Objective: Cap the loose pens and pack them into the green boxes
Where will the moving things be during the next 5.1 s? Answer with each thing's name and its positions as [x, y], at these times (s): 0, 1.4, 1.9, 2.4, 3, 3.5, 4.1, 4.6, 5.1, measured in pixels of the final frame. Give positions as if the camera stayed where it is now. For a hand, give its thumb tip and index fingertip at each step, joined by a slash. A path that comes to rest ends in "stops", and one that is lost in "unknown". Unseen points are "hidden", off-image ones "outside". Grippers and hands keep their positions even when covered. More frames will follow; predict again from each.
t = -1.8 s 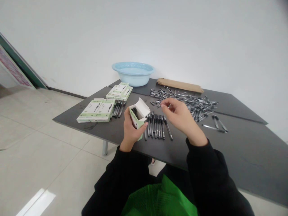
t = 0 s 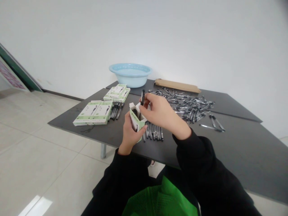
black capped pen: [162, 131] hidden [161, 128] [169, 125] [146, 100] [140, 113] hidden hidden hidden
black capped pen: [160, 131] [160, 131] [160, 131] [160, 131] [160, 131] [160, 131] [160, 131] [162, 127] [177, 98]
right hand: [142, 106]/[140, 104] [149, 110]/[144, 103] [161, 122]/[164, 125] [166, 118]/[169, 123] [144, 100]/[144, 100] [144, 113]/[134, 104] [162, 111]/[153, 106] [161, 125]/[163, 127] [177, 97]/[175, 99]

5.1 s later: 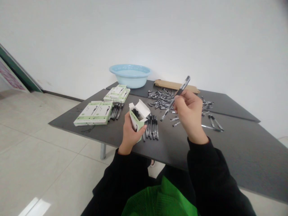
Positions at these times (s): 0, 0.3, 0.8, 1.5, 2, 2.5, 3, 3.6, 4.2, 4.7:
black capped pen: [176, 98] [153, 99] [141, 104] [131, 102] [138, 107] hidden hidden hidden hidden hidden
black capped pen: [157, 127] [157, 127] [157, 127] [157, 127] [157, 127] [157, 127] [157, 127] [164, 129] [177, 89] [143, 108]
right hand: [176, 97]/[174, 99] [149, 102]/[150, 102] [144, 113]/[142, 110] [137, 110]/[131, 92] [144, 107]/[131, 91] [145, 115]/[134, 113] [156, 112]/[151, 108] [161, 125]/[162, 127] [176, 85]/[171, 87] [140, 109]/[141, 114]

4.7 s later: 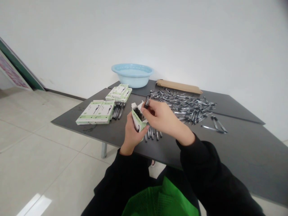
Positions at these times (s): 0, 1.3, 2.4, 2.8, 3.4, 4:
black capped pen: hidden hidden [164, 128] [183, 93] [143, 109] hidden
right hand: [143, 109]/[143, 113] [147, 116]/[141, 117] [162, 126]/[164, 126] [180, 92]/[174, 92] [143, 114]/[140, 113] [144, 111]/[135, 102]

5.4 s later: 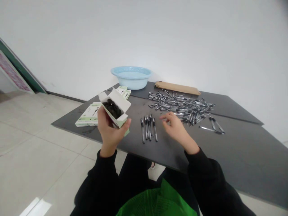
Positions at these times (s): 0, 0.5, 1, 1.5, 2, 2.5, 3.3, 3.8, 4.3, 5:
green and white pen box: hidden [126, 124] [137, 137] [136, 140] [143, 140] [143, 144] [141, 138] [140, 138] [124, 126] [131, 130]
black capped pen: [155, 130] [157, 128] [198, 111] [152, 144] [156, 140] [152, 134] [145, 132] hidden hidden hidden
black capped pen: [152, 125] [152, 125] [152, 125] [152, 125] [152, 125] [152, 125] [152, 125] [152, 125] [152, 125] [163, 116]
right hand: [164, 122]/[159, 121] [157, 129]/[159, 131] [184, 116]/[183, 115] [146, 148]/[139, 152] [155, 136]/[150, 127] [149, 124]/[151, 129] [149, 133]/[145, 133] [147, 136]/[143, 143] [155, 124]/[153, 126] [161, 115]/[161, 116]

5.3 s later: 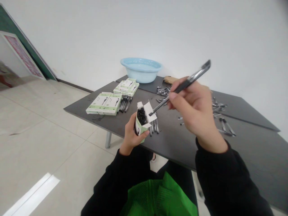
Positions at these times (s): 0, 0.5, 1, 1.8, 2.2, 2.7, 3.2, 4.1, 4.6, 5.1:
black capped pen: [180, 88] [152, 100] [151, 106] [148, 111] hidden hidden hidden hidden hidden hidden
left hand: [149, 131]/[141, 113] [151, 131]/[141, 112] [150, 130]/[141, 112] [148, 129]/[138, 112] [148, 126]/[136, 111] [149, 125]/[134, 109] [136, 122]/[131, 108] [131, 117]/[130, 106] [136, 117]/[135, 104] [154, 129]/[137, 105]
right hand: [171, 94]/[170, 92] [148, 109]/[144, 111] [149, 106]/[147, 98] [149, 112]/[144, 106] [146, 121]/[134, 119] [150, 124]/[145, 114] [148, 122]/[154, 108] [150, 117]/[150, 101] [147, 115]/[141, 107] [145, 122]/[138, 112]

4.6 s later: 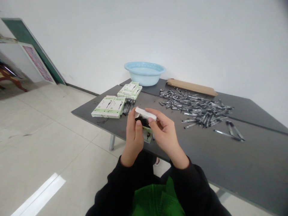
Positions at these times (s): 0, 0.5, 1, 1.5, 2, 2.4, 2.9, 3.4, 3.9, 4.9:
left hand: [138, 121]/[137, 108] [156, 133]/[139, 109] [157, 131]/[140, 113] [156, 129]/[138, 114] [149, 126]/[142, 115] [150, 128]/[139, 114] [149, 126]/[140, 113] unknown
right hand: [149, 120]/[144, 111] [148, 126]/[141, 116] [151, 124]/[142, 120] [149, 124]/[146, 122] [142, 121]/[136, 121] [145, 125]/[136, 120] [143, 122]/[135, 123] [142, 118]/[139, 122] [148, 124]/[141, 119] [158, 128]/[154, 124]

